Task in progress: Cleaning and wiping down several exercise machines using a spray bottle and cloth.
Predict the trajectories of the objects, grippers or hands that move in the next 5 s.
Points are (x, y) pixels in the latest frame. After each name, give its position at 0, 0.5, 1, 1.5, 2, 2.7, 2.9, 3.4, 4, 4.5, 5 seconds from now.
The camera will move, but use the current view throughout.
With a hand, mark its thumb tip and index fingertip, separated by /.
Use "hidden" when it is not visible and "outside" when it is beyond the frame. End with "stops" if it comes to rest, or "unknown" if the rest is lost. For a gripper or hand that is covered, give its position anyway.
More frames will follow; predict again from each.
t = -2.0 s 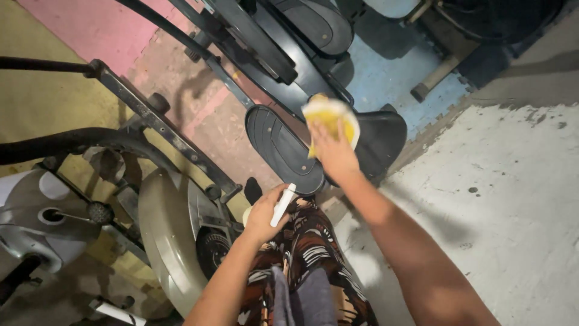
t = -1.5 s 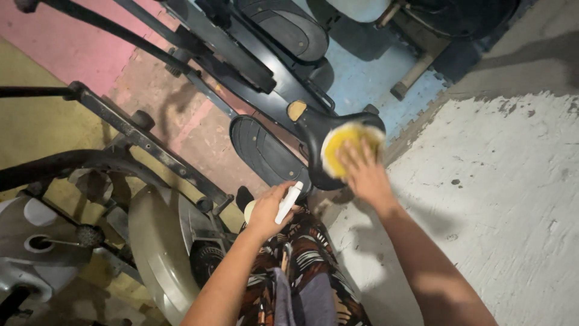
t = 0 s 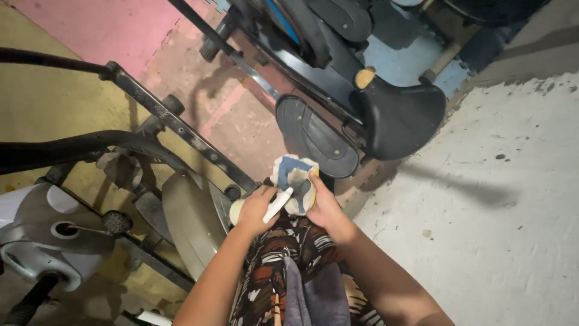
white spray bottle: (262, 208) (256, 190) (264, 164) (276, 156) (261, 180) (276, 192) (277, 193) (275, 205) (250, 228) (215, 230) (219, 185)
round yellow and blue cloth: (295, 181) (328, 148) (298, 116) (332, 155) (297, 123) (308, 129) (309, 128) (314, 173) (266, 191) (238, 200) (263, 133)
left hand: (277, 212)/(278, 191) (268, 194)/(267, 171) (274, 166)/(274, 147) (286, 159)/(287, 137) (271, 182)/(268, 160) (288, 197)/(287, 174) (293, 199)/(288, 175) (291, 207)/(295, 184) (268, 225)/(259, 207) (228, 230)/(216, 207) (230, 186)/(222, 164)
right hand: (311, 173)/(295, 172) (322, 169)/(324, 148) (297, 132)/(289, 114) (338, 169)/(325, 155) (299, 135)/(288, 131) (315, 142)/(307, 131) (319, 141)/(310, 130) (324, 176)/(315, 170) (268, 184)/(262, 186) (244, 191)/(233, 194) (266, 131)/(261, 134)

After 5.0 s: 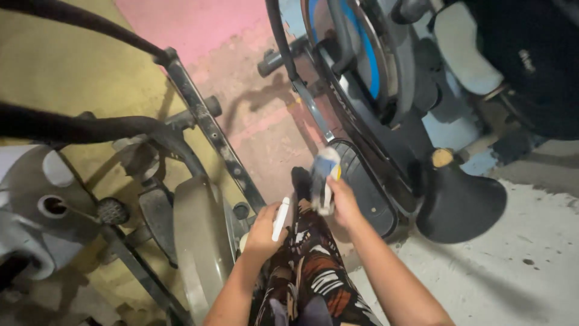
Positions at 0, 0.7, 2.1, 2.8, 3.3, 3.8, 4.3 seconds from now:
white spray bottle: (271, 225) (280, 158) (272, 209) (311, 287) (372, 277) (425, 257) (423, 260)
round yellow and blue cloth: (325, 179) (317, 117) (295, 171) (353, 264) (420, 252) (472, 194) (482, 183)
left hand: (282, 229)/(280, 203) (290, 162)/(288, 140) (283, 216)/(286, 190) (324, 300)/(326, 276) (381, 291)/(397, 259) (434, 271)/(443, 239) (428, 274)/(443, 245)
right hand: (330, 179)/(321, 179) (315, 129)/(308, 110) (300, 158)/(293, 160) (357, 268)/(356, 248) (424, 252)/(423, 240) (466, 212)/(459, 194) (475, 208)/(471, 189)

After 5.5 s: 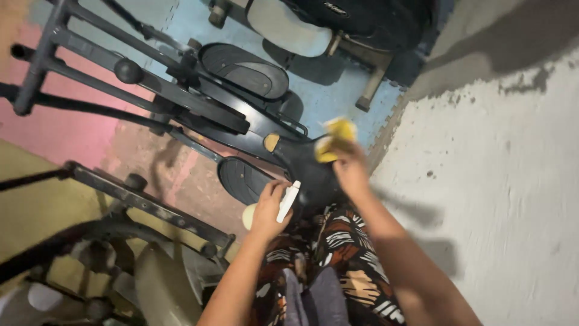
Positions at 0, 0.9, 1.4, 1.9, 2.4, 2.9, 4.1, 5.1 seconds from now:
white spray bottle: (275, 206) (305, 161) (309, 176) (312, 199) (313, 182) (315, 186) (304, 139) (301, 116)
round yellow and blue cloth: (336, 140) (318, 118) (313, 130) (324, 154) (309, 133) (307, 140) (274, 80) (211, 67)
left hand: (289, 209)/(288, 183) (321, 160)/(312, 138) (325, 171)/(310, 160) (330, 197)/(317, 177) (330, 173)/(311, 155) (332, 175)/(314, 164) (309, 124)/(276, 128) (300, 108)/(283, 116)
right hand: (337, 162)/(334, 149) (338, 123)/(323, 117) (333, 134)/(317, 130) (343, 159)/(322, 150) (324, 130)/(309, 134) (324, 134)/(310, 140) (276, 73)/(270, 74) (210, 70)/(212, 77)

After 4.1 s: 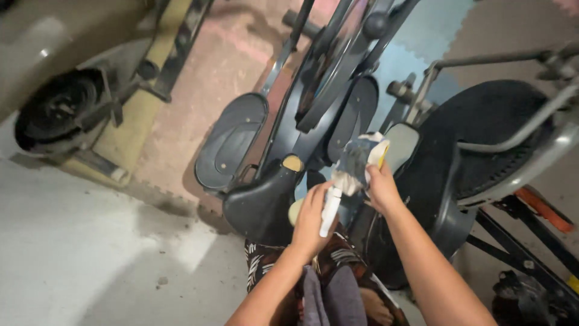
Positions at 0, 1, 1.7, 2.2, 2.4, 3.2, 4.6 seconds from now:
white spray bottle: (318, 212) (326, 189) (322, 240) (299, 240) (298, 216) (295, 184) (290, 277)
round yellow and blue cloth: (360, 161) (362, 85) (312, 178) (349, 128) (325, 137) (333, 124) (319, 209)
left hand: (333, 215)/(329, 182) (334, 187)/(324, 169) (330, 239)/(324, 217) (305, 235)/(299, 215) (304, 212)/(299, 189) (301, 179)/(296, 159) (311, 274)/(310, 252)
right hand: (368, 164)/(366, 156) (360, 84)/(353, 84) (303, 191)/(297, 189) (343, 140)/(340, 139) (323, 155)/(323, 138) (331, 146)/(325, 126) (342, 239)/(322, 220)

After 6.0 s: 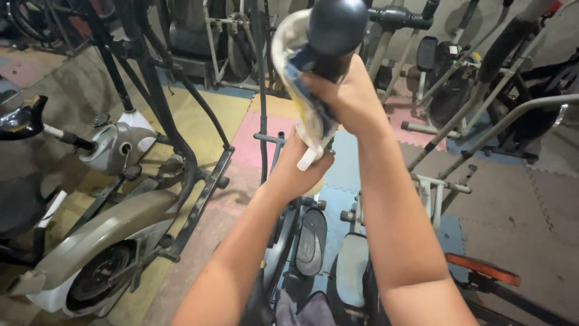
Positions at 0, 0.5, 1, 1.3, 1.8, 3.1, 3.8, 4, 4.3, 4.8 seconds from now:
white spray bottle: (309, 163) (307, 152) (312, 182) (310, 170) (336, 144) (332, 147) (285, 228) (275, 250) (246, 295) (236, 259)
round yellow and blue cloth: (300, 77) (365, 89) (378, 142) (322, 115) (322, 122) (330, 120) (345, 145) (311, 210) (276, 261) (256, 224)
black padded elliptical handlebar: (330, 63) (327, 78) (307, 83) (263, 134) (295, 165) (274, 194) (330, 95) (356, 137) stops
left hand: (328, 158)/(329, 129) (320, 156)/(311, 103) (317, 184)/(309, 137) (317, 170)/(314, 151) (339, 144)/(328, 110) (335, 150)/(336, 119) (295, 229)/(300, 210) (285, 251)/(287, 232) (262, 293)/(261, 283) (247, 255)/(245, 240)
right hand: (302, 80)/(303, 65) (344, 135)/(355, 129) (370, 156)/(369, 158) (343, 119)/(330, 108) (340, 123)/(328, 118) (342, 121)/(333, 127) (363, 147)/(346, 137) (331, 206)/(316, 200) (287, 265)/(275, 266) (265, 230)/(257, 230)

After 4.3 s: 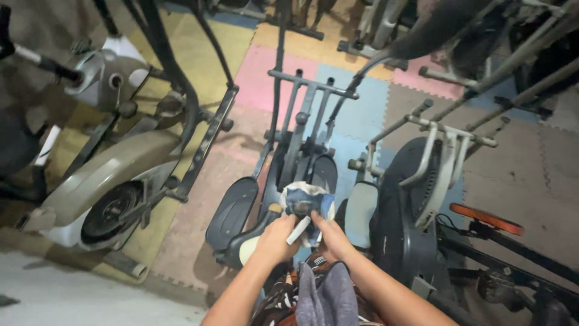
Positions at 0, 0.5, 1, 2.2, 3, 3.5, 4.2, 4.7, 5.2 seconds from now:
white spray bottle: (280, 237) (267, 203) (275, 142) (285, 139) (283, 143) (267, 138) (261, 146) (256, 170) (244, 221)
round yellow and blue cloth: (308, 206) (286, 169) (314, 102) (313, 90) (322, 145) (303, 146) (292, 109) (270, 154) (263, 191)
left hand: (297, 237)/(295, 227) (279, 199)/(276, 184) (285, 139)/(281, 124) (294, 137)/(290, 125) (293, 141)/(290, 130) (275, 136)/(271, 122) (269, 144)/(264, 132) (265, 166)/(260, 154) (258, 211)/(254, 204)
right hand: (319, 210)/(306, 211) (296, 175)/(287, 175) (320, 107)/(314, 102) (325, 99)/(313, 86) (325, 153)/(323, 141) (306, 141)/(308, 143) (284, 119)/(287, 108) (278, 159)/(269, 149) (273, 199)/(266, 191)

